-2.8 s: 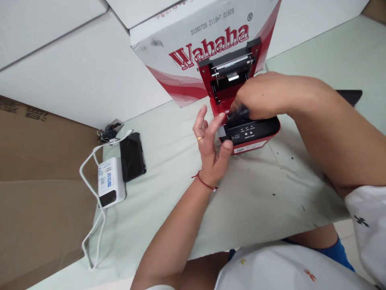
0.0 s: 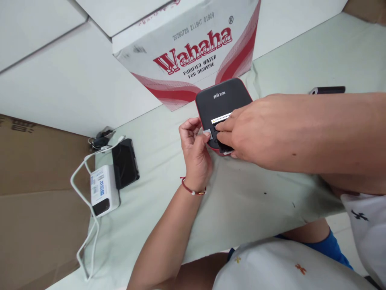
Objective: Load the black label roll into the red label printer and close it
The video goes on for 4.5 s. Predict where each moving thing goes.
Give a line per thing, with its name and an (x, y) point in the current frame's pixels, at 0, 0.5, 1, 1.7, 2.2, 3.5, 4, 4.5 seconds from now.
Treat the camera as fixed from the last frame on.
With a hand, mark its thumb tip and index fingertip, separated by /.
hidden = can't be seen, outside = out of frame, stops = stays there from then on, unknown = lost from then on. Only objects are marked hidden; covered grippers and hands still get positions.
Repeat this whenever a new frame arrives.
red label printer with black lid: (226, 115) (224, 115) (223, 120) (229, 123) stops
black label roll: (228, 120) (228, 120) (228, 120) (228, 120) hidden (263, 113) stops
black label roll: (328, 91) (328, 91) (328, 91) (328, 91) (328, 91) hidden hidden (289, 162)
left hand: (210, 133)/(195, 123) (209, 137)/(188, 117) (211, 132)/(197, 121) (211, 130)/(200, 125) stops

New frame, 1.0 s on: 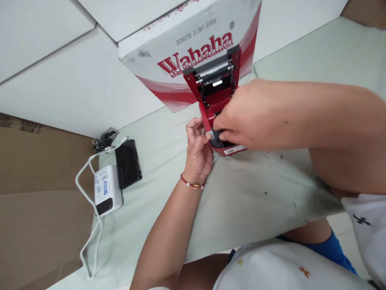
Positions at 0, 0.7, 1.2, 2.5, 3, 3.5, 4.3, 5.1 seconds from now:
black label roll: (229, 121) (229, 121) hidden (263, 114) (263, 114) (263, 114) hidden hidden
black label roll: (323, 95) (323, 95) (323, 95) hidden hidden (289, 161) (229, 119) (229, 122)
left hand: (213, 133)/(198, 122) (212, 131)/(202, 125) (212, 131)/(203, 126) (211, 131)/(203, 126) (211, 131)/(203, 126) (211, 131)/(203, 127) (211, 130)/(203, 127) (247, 159)/(240, 135)
right hand: (231, 134)/(239, 136) (224, 105)/(225, 111) unknown

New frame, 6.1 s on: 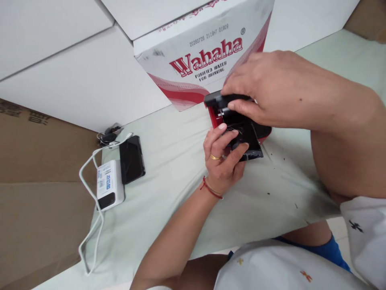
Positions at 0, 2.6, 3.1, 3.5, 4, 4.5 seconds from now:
left hand: (242, 156)/(249, 147) (217, 132)/(201, 115) (218, 131)/(201, 115) (216, 129)/(207, 118) (218, 131)/(208, 121) (218, 131)/(209, 124)

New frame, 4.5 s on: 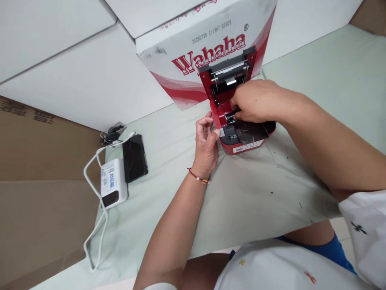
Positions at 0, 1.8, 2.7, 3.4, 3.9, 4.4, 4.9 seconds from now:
black label roll: (236, 118) (296, 155) stops
left hand: (221, 129)/(211, 122) (221, 128)/(212, 124) (220, 128)/(212, 124) (221, 127)/(213, 124) (221, 129)/(213, 124) (216, 128)/(211, 123) (205, 129)/(217, 114)
right hand: (238, 116)/(237, 114) (267, 123)/(252, 120) unknown

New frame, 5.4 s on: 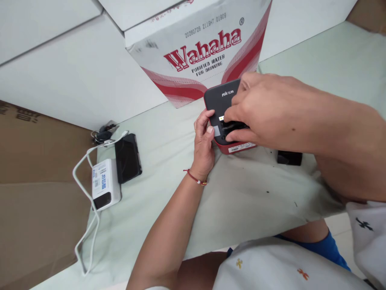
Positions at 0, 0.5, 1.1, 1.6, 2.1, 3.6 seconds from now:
left hand: (210, 129)/(211, 113) (209, 130)/(210, 113) (209, 129)/(211, 112) (209, 130)/(211, 112) (210, 129)/(205, 110) (216, 132)/(199, 108)
right hand: (228, 132)/(243, 129) (243, 126)/(247, 131) (256, 116)/(253, 120) (248, 119)/(249, 122) unknown

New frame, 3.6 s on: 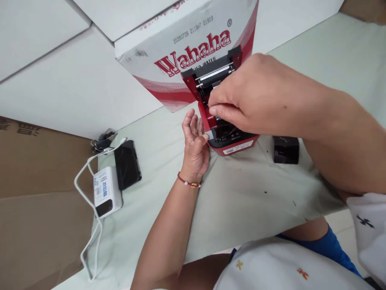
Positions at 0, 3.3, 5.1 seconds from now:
black label roll: (286, 149) (234, 112) (229, 124)
left hand: (210, 136)/(193, 112) (210, 134)/(201, 117) (247, 162)/(231, 131)
right hand: (212, 105)/(222, 115) (231, 112)/(229, 112) (227, 117)/(236, 126)

